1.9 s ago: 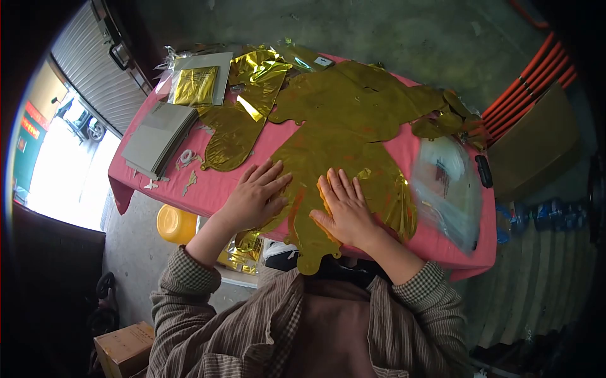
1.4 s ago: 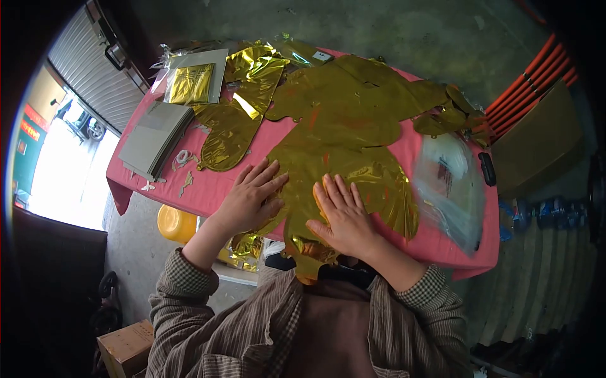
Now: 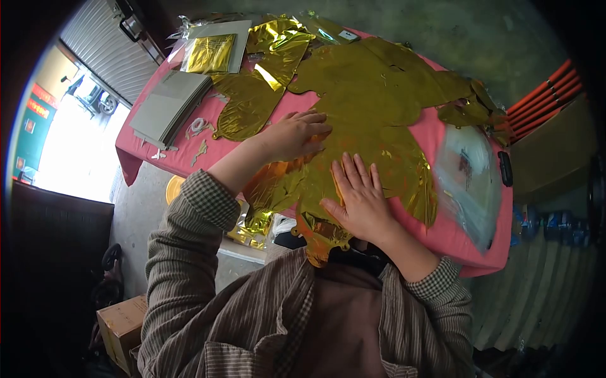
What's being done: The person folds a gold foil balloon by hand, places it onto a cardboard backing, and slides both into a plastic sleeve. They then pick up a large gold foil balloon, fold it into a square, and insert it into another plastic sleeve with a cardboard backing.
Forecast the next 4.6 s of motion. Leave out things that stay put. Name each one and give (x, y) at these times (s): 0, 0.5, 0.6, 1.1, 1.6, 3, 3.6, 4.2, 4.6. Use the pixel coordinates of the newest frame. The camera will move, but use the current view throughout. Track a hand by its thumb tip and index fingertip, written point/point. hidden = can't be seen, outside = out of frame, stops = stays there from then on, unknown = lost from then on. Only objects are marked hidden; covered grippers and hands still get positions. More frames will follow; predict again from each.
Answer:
gold foil balloon: (468, 106) (468, 106) (468, 106) (468, 106) (468, 106) (468, 106) (473, 113) (493, 100) (446, 142)
left hand: (320, 148)/(330, 126) (317, 147)/(328, 125) (317, 146)/(328, 125) (353, 136)/(359, 121) stops

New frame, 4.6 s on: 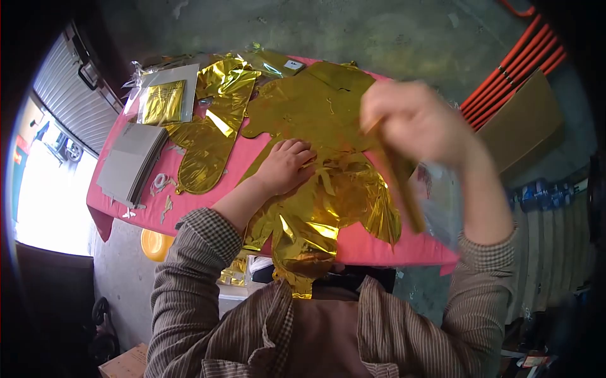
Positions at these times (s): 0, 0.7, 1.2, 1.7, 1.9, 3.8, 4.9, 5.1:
gold foil balloon: (393, 170) (349, 214) (347, 207) (399, 181) (446, 180) (312, 194) (308, 206) (307, 210)
left hand: (309, 171)/(314, 154) (311, 171)/(309, 162) (311, 169)/(310, 157) (310, 171)/(313, 154) (311, 171)/(313, 154) (302, 166)/(311, 154) (295, 164)/(317, 150) (295, 165)/(312, 152)
right hand: (391, 128)/(376, 131) (376, 167)/(379, 157) (371, 179)/(376, 166) (441, 147)/(443, 133) (511, 135)/(507, 124) (296, 238)/(296, 199) (282, 220)/(300, 181) (282, 219)/(302, 181)

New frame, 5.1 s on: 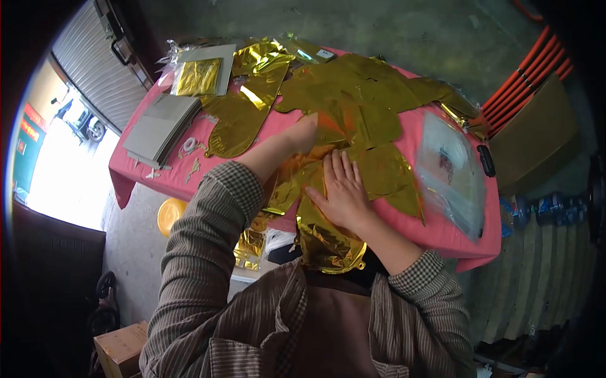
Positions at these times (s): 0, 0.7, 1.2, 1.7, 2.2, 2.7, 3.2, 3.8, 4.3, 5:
left hand: (324, 140)/(342, 129) (302, 232)/(295, 238) (307, 226)/(314, 236) (307, 227)/(311, 237) (311, 233)/(313, 244) (305, 235)/(306, 250) (306, 229)/(304, 248) (341, 137)/(342, 134) (342, 131)/(345, 125) (344, 132)/(345, 126)

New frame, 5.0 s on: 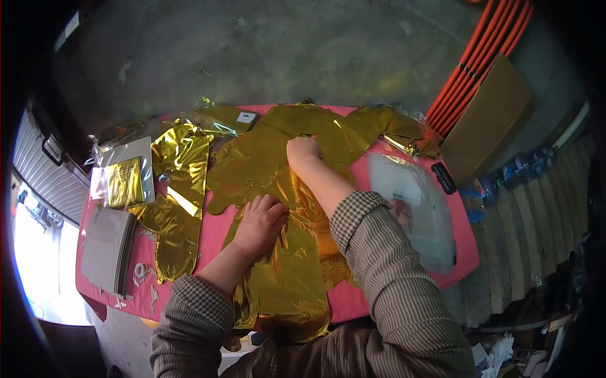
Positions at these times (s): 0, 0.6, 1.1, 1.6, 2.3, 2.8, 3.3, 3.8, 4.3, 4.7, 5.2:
gold foil balloon: (317, 125) (344, 139) (447, 71) (421, 120) (285, 302) (296, 276) (289, 276) (287, 275) (284, 267) (283, 262) (282, 262)
left hand: (285, 219)/(284, 211) (283, 218)/(283, 210) (283, 218)/(283, 211) (284, 218)/(283, 211) (284, 228)/(280, 204) (269, 220)/(277, 206) (248, 255)/(251, 246) (251, 286)/(253, 276) (251, 286)/(252, 277) (243, 250)/(245, 243) (245, 237)/(248, 224)
right hand: (298, 152)/(300, 154) (334, 118)/(340, 121) (476, 32)/(481, 36) (394, 22)/(393, 16) (326, 357)/(292, 346) unknown

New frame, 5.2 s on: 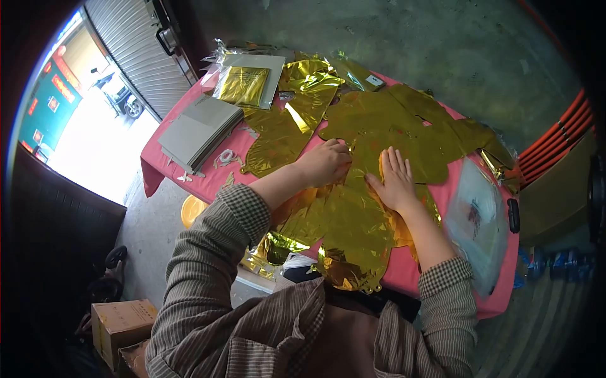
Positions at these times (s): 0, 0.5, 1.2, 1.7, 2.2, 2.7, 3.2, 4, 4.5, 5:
crinkled gold foil balloon: (291, 117) (291, 117) (291, 117) (291, 117) (291, 117) (296, 109) (297, 102) (305, 95) (307, 97) (302, 105)
left hand: (343, 170)/(349, 161) (343, 171)/(350, 161) (335, 160)/(337, 152) (346, 164)/(352, 153) (347, 163)/(351, 153) (318, 135)/(314, 125) (331, 99)/(320, 89) (323, 72)/(323, 65) (339, 108)/(337, 99) (341, 177)/(348, 157)

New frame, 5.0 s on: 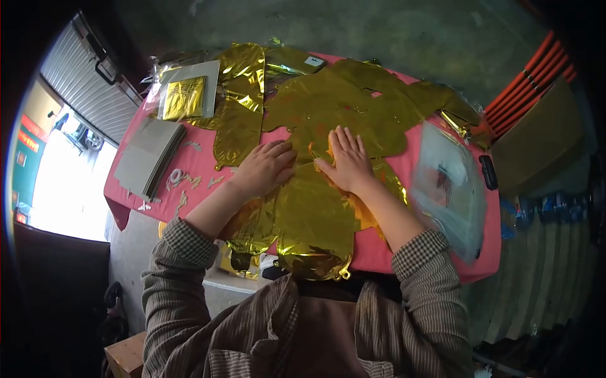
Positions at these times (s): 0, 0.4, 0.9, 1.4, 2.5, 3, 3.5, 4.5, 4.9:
stack of clear plastic sleeves: (448, 189) (448, 189) (454, 193) (457, 197) (453, 194) stops
left hand: (290, 171)/(293, 149) (307, 181)/(314, 153) (305, 186)/(313, 159) (306, 185)/(313, 158) (291, 171)/(292, 151) (282, 185)/(288, 173) (282, 185)/(289, 175) (298, 160)/(305, 152) (329, 143)/(333, 135)
right hand: (317, 160)/(335, 129) (318, 159)/(336, 129) (407, 161)/(408, 155) (416, 170)/(416, 164) (314, 170)/(322, 140) unknown

